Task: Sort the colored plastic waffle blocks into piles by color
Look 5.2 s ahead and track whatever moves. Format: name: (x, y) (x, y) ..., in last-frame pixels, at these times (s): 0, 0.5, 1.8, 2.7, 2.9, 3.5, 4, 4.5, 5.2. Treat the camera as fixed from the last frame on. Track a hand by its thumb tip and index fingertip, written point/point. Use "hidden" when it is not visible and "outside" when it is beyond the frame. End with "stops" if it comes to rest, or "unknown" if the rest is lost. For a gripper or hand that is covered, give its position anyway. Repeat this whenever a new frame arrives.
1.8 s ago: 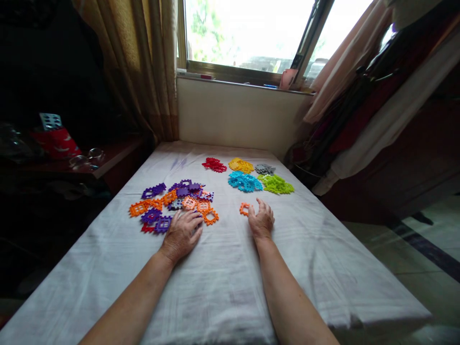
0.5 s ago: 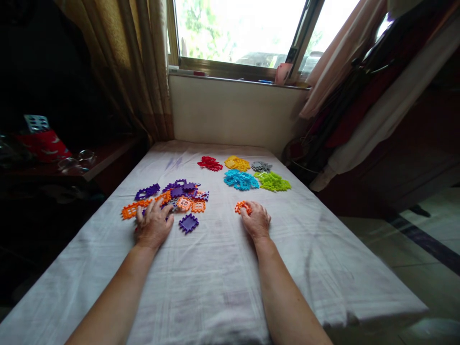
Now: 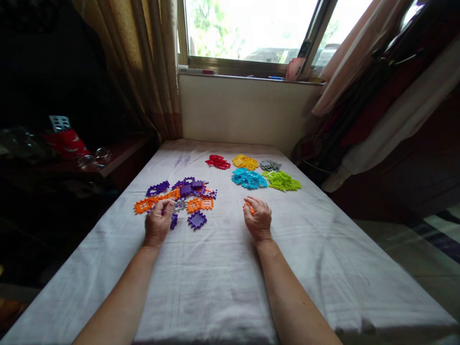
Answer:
gray waffle block: (180, 205) (206, 218) hidden hidden hidden hidden hidden hidden hidden
orange window waffle block: (206, 203) (206, 203) (206, 203) (206, 203) (206, 203) (204, 202) (206, 204) (225, 197) (258, 200)
left hand: (172, 203)/(172, 204) (199, 214)/(200, 213) (144, 199)/(147, 196) (138, 199)/(140, 195) (136, 199)/(137, 195) (151, 199)/(150, 194) (155, 200)/(155, 195) stops
right hand: (247, 205)/(243, 200) (212, 218)/(210, 218) (240, 189)/(236, 188) (208, 194)/(208, 192) (190, 200)/(187, 197) (201, 202)/(199, 197) (208, 207)/(210, 203) (228, 204)/(231, 196) (254, 204)/(254, 200)

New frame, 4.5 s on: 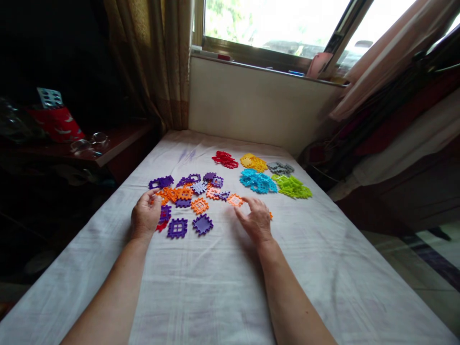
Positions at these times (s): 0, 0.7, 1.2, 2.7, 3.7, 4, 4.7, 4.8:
orange window waffle block: (235, 200) (269, 206) (272, 207) hidden hidden hidden hidden hidden
orange lattice waffle block: (200, 205) (200, 205) (199, 204) (270, 207) hidden hidden hidden hidden
orange square waffle block: (213, 193) (213, 193) (213, 193) (210, 195) (272, 201) (271, 208) stops
right hand: (237, 208)/(240, 199) (263, 209)/(263, 205) (194, 209)/(202, 202) (209, 200)/(209, 194) (268, 200)/(273, 196) (280, 206)/(282, 208) (211, 191)/(208, 186) (210, 189)/(209, 187)

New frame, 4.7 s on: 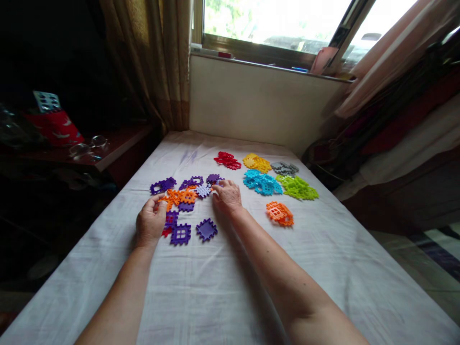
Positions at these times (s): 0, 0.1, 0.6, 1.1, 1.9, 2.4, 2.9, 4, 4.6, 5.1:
orange triangle waffle block: (213, 189) (213, 190) (213, 200) (267, 204) (261, 209) stops
orange toothed waffle block: hidden hidden hidden (190, 195) (190, 195) (193, 196) (214, 200) (277, 210) hidden hidden
orange open frame block: hidden hidden hidden hidden hidden hidden (196, 191) (196, 191) (195, 191) (208, 187)
purple window waffle block: (221, 187) (221, 188) (221, 193) (240, 200) stops
left hand: (163, 202)/(163, 196) (163, 202)/(163, 196) (163, 202)/(164, 197) (164, 203)/(163, 196) (162, 202)/(162, 196) (176, 207)/(176, 200) (175, 207)/(177, 203) (173, 207)/(176, 202) (164, 205)/(167, 198) (166, 204)/(168, 198)
right hand: (214, 194)/(211, 189) (213, 192)/(212, 190) (219, 201)/(217, 202) (283, 201)/(277, 202) (215, 200)/(212, 194) (193, 204)/(196, 196) (220, 198)/(217, 198) (301, 211)/(295, 211) (208, 196)/(201, 192) (211, 194)/(209, 194)

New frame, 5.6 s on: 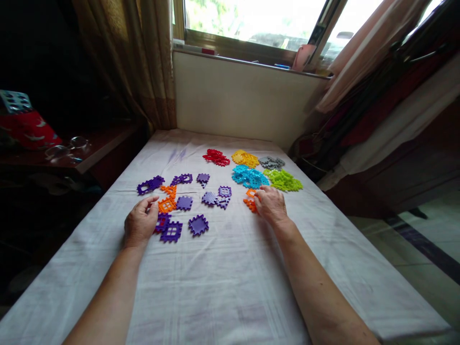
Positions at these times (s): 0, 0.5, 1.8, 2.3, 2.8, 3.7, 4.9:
orange triangle waffle block: (169, 191) (169, 191) (255, 199) hidden hidden hidden hidden
orange window waffle block: (167, 205) (167, 205) (170, 205) (172, 206) (246, 199) hidden hidden
purple window waffle block: (225, 192) (225, 192) (225, 192) (225, 192) (225, 192) (225, 192) (215, 195)
left hand: (154, 203)/(157, 198) (152, 204)/(154, 197) (166, 209)/(163, 200) (162, 207)/(166, 196) (163, 203)/(162, 193) (160, 203)/(160, 195) (162, 186)/(157, 181)
right hand: (256, 197)/(254, 198) (195, 196)/(194, 196) (264, 201)/(266, 197) (175, 206)/(173, 196) (251, 197)/(247, 192) (274, 202)/(274, 203) (210, 199)/(214, 190)

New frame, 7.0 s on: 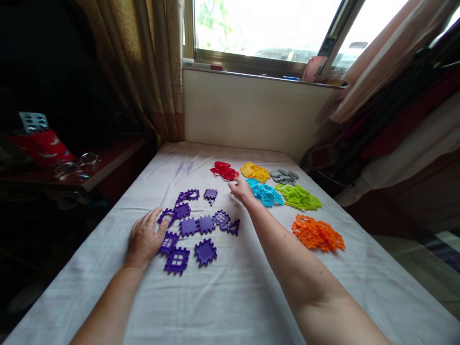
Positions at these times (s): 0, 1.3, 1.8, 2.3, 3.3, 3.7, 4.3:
purple triangle waffle block: (233, 227) (235, 231) (256, 219) (260, 220) hidden hidden hidden
purple window waffle block: (221, 218) (221, 218) (221, 218) (223, 218) (252, 216) stops
solid purple square block: (188, 226) (188, 226) (188, 226) (188, 226) (188, 226) (209, 233) (251, 228)
left hand: (166, 218)/(163, 209) (189, 234)/(188, 220) (163, 220)/(163, 212) (165, 220)/(167, 213) (165, 221)/(167, 213) (169, 222)/(171, 214) (168, 222)/(171, 214)
right hand: (226, 181)/(227, 180) (234, 235)/(233, 221) (258, 223)/(259, 213) (225, 229)/(225, 219) (248, 221)/(247, 216) (207, 232)/(209, 217) (252, 231)/(252, 220)

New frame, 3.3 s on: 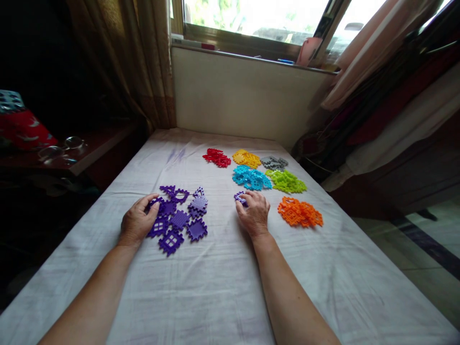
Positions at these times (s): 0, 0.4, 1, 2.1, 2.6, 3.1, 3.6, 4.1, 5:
solid purple square block: (197, 210) (198, 209) (239, 206) (245, 210) (245, 210) (245, 210) (245, 210) hidden hidden
solid purple square block: (197, 229) (197, 229) (197, 229) (196, 228) (233, 205) (231, 203) (231, 203) hidden hidden
solid purple square block: (200, 203) (200, 203) (200, 203) (200, 203) (200, 203) (200, 203) (196, 209) (230, 195) hidden
purple triangle waffle block: (199, 193) (199, 193) (199, 193) (199, 193) (199, 193) (199, 193) (199, 193) (199, 193) (227, 189)
right hand: (237, 203)/(236, 198) (198, 213)/(200, 200) (240, 212)/(241, 202) (193, 239)/(199, 227) (231, 209)/(234, 203) (222, 214)/(221, 207) (196, 216)/(201, 209) (229, 194)/(234, 191) (229, 196)/(231, 195)

